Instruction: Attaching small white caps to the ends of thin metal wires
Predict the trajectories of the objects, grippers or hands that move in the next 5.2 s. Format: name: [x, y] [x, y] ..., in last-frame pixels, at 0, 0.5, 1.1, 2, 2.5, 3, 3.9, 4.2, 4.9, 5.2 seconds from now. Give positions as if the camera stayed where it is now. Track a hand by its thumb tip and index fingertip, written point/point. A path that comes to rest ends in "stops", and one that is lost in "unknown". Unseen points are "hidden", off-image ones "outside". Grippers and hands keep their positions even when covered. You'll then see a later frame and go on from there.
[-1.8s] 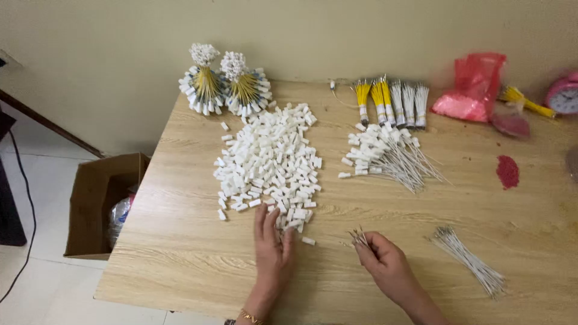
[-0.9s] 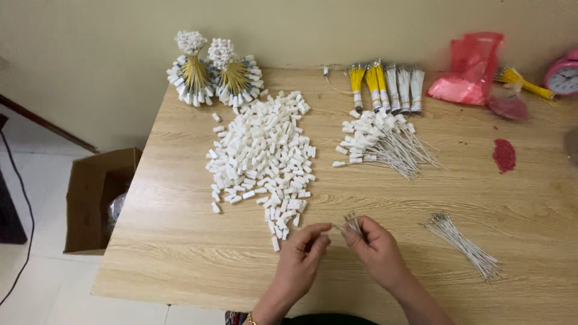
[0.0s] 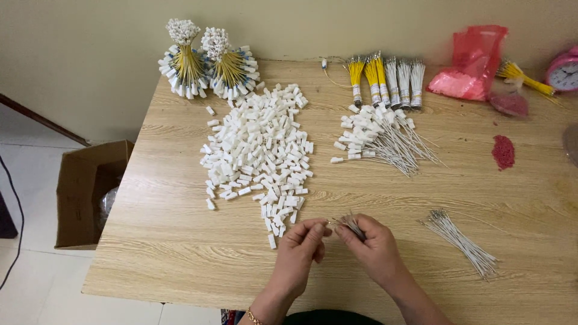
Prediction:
small bunch of thin metal wires: [353, 227] [346, 234] [342, 234] [344, 229] [337, 232] [342, 228] [350, 219] [349, 230] stops
small white cap: hidden [310, 221] [319, 228] [318, 224] [312, 224] [318, 226] [335, 211] stops
left hand: [320, 226]/[325, 226] [309, 223]/[306, 214] [314, 224]/[308, 221] [310, 222]/[306, 217] [318, 224]/[314, 222] [327, 227]/[323, 224] [298, 235]/[298, 227] [333, 234]/[335, 232] [312, 221]/[311, 213] [313, 224]/[310, 214]

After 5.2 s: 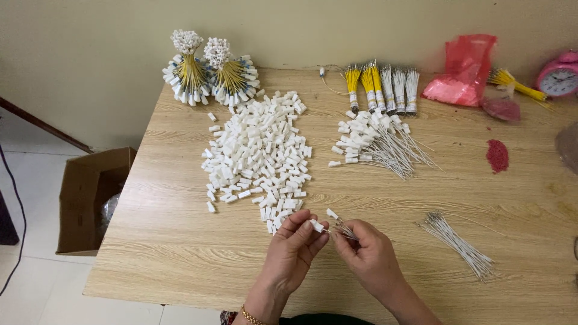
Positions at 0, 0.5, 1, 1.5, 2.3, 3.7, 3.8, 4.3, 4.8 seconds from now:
small bunch of thin metal wires: [344, 232] [344, 234] [343, 232] [341, 232] [360, 210] [358, 230] [357, 230] [354, 233] [351, 231]
small white cap: [317, 226] [322, 227] [324, 226] [318, 234] [337, 248] stops
small white cap: [211, 207] [211, 207] [211, 207] [211, 207] hidden [327, 224] stops
left hand: [310, 225]/[308, 216] [314, 227]/[309, 217] [318, 228]/[319, 222] [322, 229]/[322, 223] [205, 208]/[204, 205] [324, 225]/[324, 216] stops
right hand: [335, 236]/[339, 236] [334, 238]/[339, 239] [336, 236]/[338, 233] [334, 236]/[335, 233] [358, 213]/[357, 227] [345, 234]/[345, 233] stops

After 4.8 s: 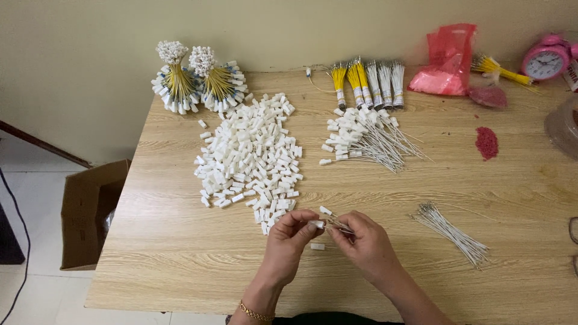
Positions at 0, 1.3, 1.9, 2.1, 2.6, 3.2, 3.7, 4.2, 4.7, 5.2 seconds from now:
small bunch of thin metal wires: [341, 227] [380, 205] [357, 219] [357, 221] [352, 224] [345, 229] [341, 229] [339, 230] [336, 228] [352, 216]
left hand: [315, 225]/[314, 217] [322, 233]/[328, 225] [283, 211]/[283, 199] [309, 219]/[317, 211] [321, 220]/[325, 210] [314, 216]/[316, 218] [317, 216]/[316, 222] [320, 218]/[320, 223] [322, 219]/[322, 222] [295, 211]/[292, 211]
right hand: [332, 231]/[335, 227] [371, 203]/[360, 203] [345, 223]/[345, 227] [341, 225]/[342, 228] [339, 227]/[337, 221] [336, 233]/[337, 229] [332, 234]/[337, 231] [340, 235]/[340, 228] [336, 232]/[335, 226] [351, 218]/[344, 207]

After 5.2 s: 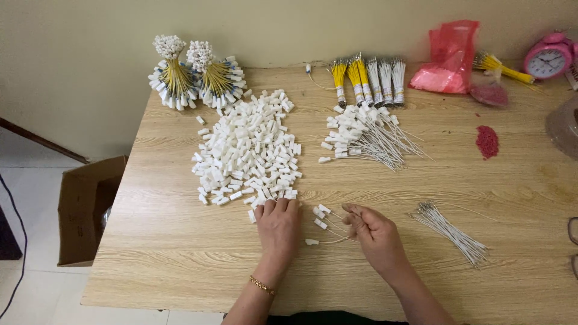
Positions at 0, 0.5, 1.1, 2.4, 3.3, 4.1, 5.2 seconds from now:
small bunch of thin metal wires: [352, 215] [350, 217] [350, 220] [342, 221] [368, 206] [346, 217] [346, 219]
left hand: [295, 210]/[292, 209] [325, 222]/[327, 218] [327, 219]/[327, 226] [324, 224]/[318, 217] [300, 207]/[306, 196] [309, 208]/[310, 200] [329, 218]/[331, 219]
right hand: [351, 217]/[344, 206] [342, 223]/[338, 220] [339, 226]/[337, 223] [338, 227]/[339, 229] [366, 213]/[357, 201] [345, 224]/[340, 226] [346, 221]/[341, 225]

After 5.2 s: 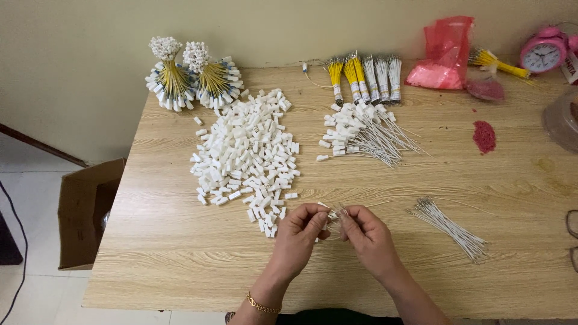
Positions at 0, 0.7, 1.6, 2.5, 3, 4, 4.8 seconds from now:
small white cap: hidden [317, 212] [323, 216] [329, 198] stops
small white cap: [291, 196] [291, 196] [291, 196] hidden hidden hidden [323, 214]
left hand: [326, 215]/[328, 215] [311, 208]/[315, 201] [317, 209]/[315, 216] [289, 197]/[289, 195] [315, 206]/[318, 200] [329, 217]/[329, 222] [315, 211]/[318, 207]
right hand: [343, 217]/[338, 221] [337, 225]/[333, 222] [337, 225]/[336, 221] [347, 215]/[341, 206] [344, 215]/[338, 222] [339, 224]/[338, 220] [339, 224]/[340, 224]

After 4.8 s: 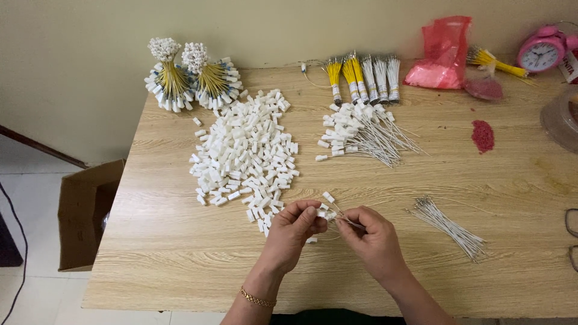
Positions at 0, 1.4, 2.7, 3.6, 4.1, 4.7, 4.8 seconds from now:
left hand: [314, 210]/[317, 207] [321, 218]/[323, 211] [300, 211]/[305, 202] [323, 224]/[321, 213] stops

